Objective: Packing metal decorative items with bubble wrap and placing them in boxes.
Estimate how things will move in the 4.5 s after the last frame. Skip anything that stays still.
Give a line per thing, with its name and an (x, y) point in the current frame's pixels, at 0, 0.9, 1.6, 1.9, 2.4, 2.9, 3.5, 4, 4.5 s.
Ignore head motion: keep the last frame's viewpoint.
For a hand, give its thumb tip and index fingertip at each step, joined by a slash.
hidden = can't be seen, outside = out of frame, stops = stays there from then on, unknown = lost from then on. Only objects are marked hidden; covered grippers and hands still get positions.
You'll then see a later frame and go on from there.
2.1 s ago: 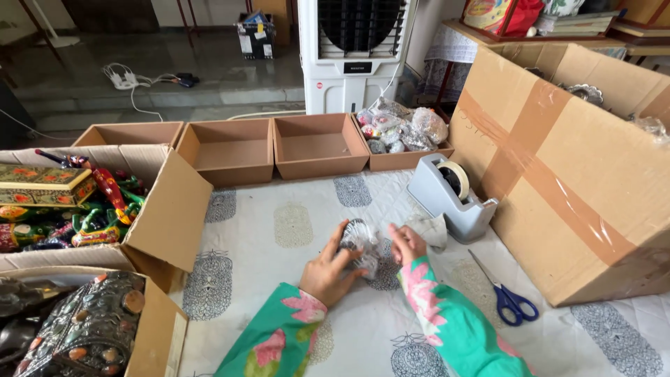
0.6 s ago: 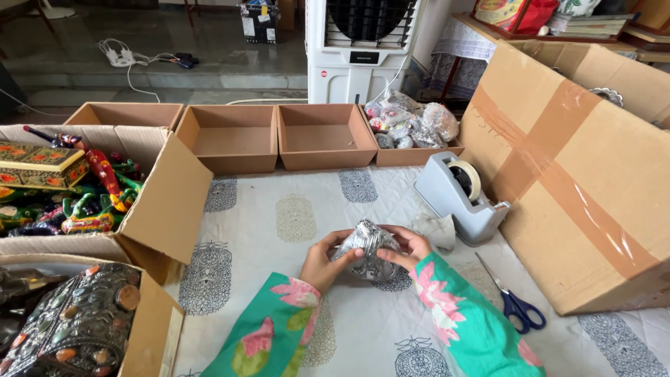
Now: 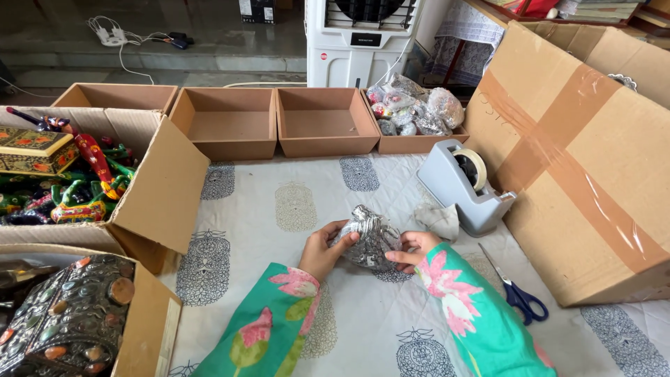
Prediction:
plastic-wrapped silver ornament: (370, 239) (367, 215) (395, 114) (394, 114) (385, 110) (403, 121) stops
small grey-white cloth: (438, 220) (438, 220) (438, 220) (438, 220) (438, 220) (438, 220) (404, 186) (327, 252) (365, 241)
left hand: (356, 236)/(354, 226) (336, 216)/(338, 203) (346, 229)/(329, 206) (342, 228)/(328, 206) (340, 225)/(329, 205) (340, 225)/(331, 206) (324, 225)/(313, 206) (328, 257)/(323, 238) (300, 334)/(294, 317)
right hand: (389, 255)/(392, 249) (398, 231)/(401, 223) (405, 124)/(412, 116) (402, 128)/(411, 119) (389, 129)/(407, 116) (376, 130)/(395, 116) (384, 184)/(387, 172) (347, 253)/(338, 240) (376, 247)/(373, 232)

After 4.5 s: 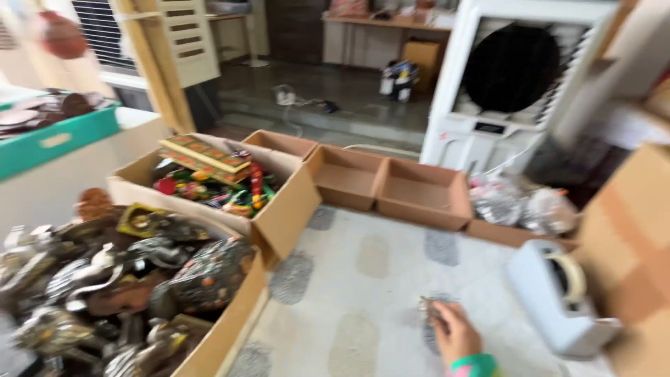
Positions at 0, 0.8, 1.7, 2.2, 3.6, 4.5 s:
small grey-white cloth: (427, 309) (428, 314) (427, 316) (432, 320) (444, 299) (453, 316)
bronze figurine with square base: (147, 222) (147, 222) (144, 223) (291, 183) (422, 325) (423, 298)
left hand: (343, 371)/(342, 353) (64, 297)/(68, 283) (131, 212)/(132, 191) (255, 223)/(273, 211) (415, 365)/(413, 356) (420, 315)/(404, 293)
right hand: (434, 315)/(434, 300) (435, 322)/(432, 304) (430, 322)/(424, 304) (444, 328)/(426, 312) (445, 311)/(446, 293) (442, 315)/(448, 301)

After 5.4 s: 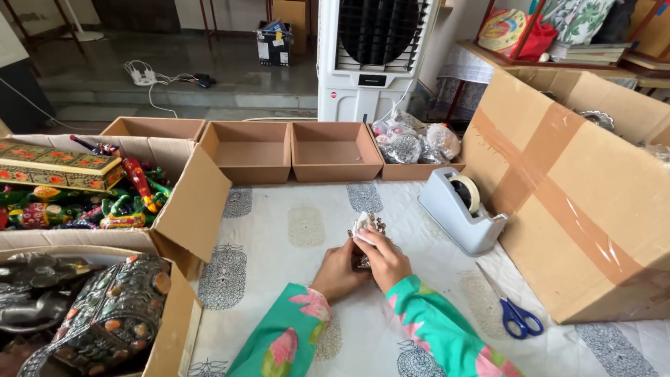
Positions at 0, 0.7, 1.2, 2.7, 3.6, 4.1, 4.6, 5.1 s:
small grey-white cloth: (362, 226) (379, 249) (390, 248) (400, 251) (369, 261) (366, 266) (373, 265) (400, 245)
bronze figurine with square base: (365, 247) (363, 254) (367, 254) (367, 256) (352, 253) (352, 255) (353, 257) (367, 265)
left hand: (371, 273)/(362, 248) (360, 255)/(353, 234) (357, 266)/(349, 232) (357, 267)/(350, 232) (357, 268)/(349, 233) (357, 269)/(349, 235) (357, 270)/(348, 236) (351, 267)/(351, 235)
right hand: (371, 247)/(359, 236) (384, 248)/(377, 236) (394, 252)/(386, 242) (403, 256)/(393, 247) (378, 264)/(373, 259) (385, 260)/(373, 252) (390, 259)/(380, 256) (404, 253)/(402, 251)

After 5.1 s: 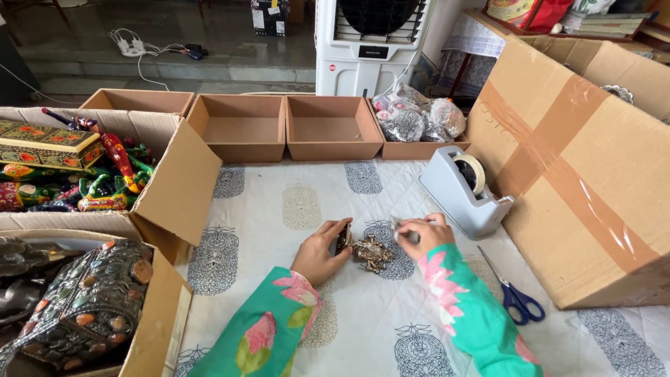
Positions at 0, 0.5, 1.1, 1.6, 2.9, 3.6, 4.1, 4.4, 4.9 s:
small grey-white cloth: (400, 227) (378, 235) (403, 224) (394, 241) (366, 251) (395, 242) (392, 239) (363, 240) (359, 241)
bronze figurine with square base: (365, 249) (365, 251) (366, 250) (365, 249) (351, 244) (367, 245) (362, 239) (346, 242) (346, 242)
right hand: (404, 236)/(402, 233) (395, 245)/(378, 239) (407, 233)/(394, 228) (390, 250)/(390, 240) (378, 253)/(371, 242) (397, 252)/(388, 242) (397, 252)/(393, 244) (378, 250)/(371, 241) (380, 253)/(370, 239)

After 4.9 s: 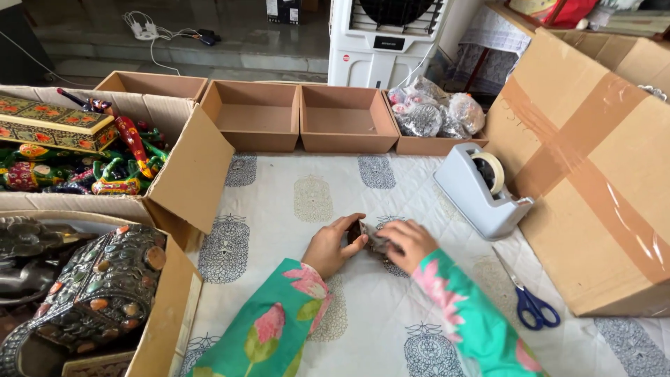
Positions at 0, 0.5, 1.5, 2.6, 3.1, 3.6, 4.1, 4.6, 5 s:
small grey-white cloth: (373, 235) (379, 237) (394, 242) (423, 230) (411, 210) (420, 238) (418, 245) (419, 237) (389, 234)
bronze figurine with square base: (360, 236) (371, 242) (375, 245) (386, 241) (381, 233) (378, 233) (378, 239) stops
left hand: (367, 239)/(362, 217) (366, 236)/(362, 216) (366, 238)/(362, 218) (371, 257)/(368, 219) (367, 252)/(364, 215) (365, 242)/(356, 210) (364, 243)/(357, 211) stops
right hand: (394, 248)/(383, 234) (396, 244)/(384, 235) (402, 249)/(393, 238) (421, 237)/(410, 232) (426, 225)/(413, 211) (413, 244)/(411, 241) (410, 251)/(411, 249) (417, 244)/(409, 239) (401, 243)/(388, 232)

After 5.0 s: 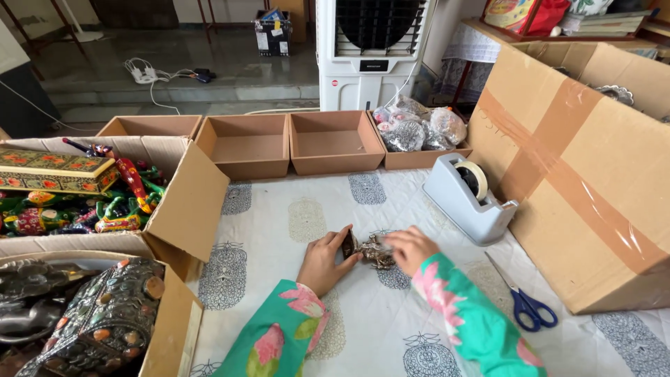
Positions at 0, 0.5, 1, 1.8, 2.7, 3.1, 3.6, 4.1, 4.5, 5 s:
small grey-white cloth: (384, 244) (386, 242) (383, 244) (400, 242) (401, 240) (372, 250) (371, 252) (376, 251) (374, 245) (372, 245)
bronze figurine with square base: (368, 251) (368, 251) (367, 252) (373, 249) (373, 249) (356, 246) stops
right hand: (396, 251)/(383, 242) (399, 256)/(386, 246) (396, 253)/(383, 245) (410, 245)/(399, 239) (409, 245)/(398, 239) (389, 253)/(374, 245) (391, 254)/(374, 243) (394, 255)/(377, 244) (395, 249)/(379, 238) (396, 251)/(376, 239)

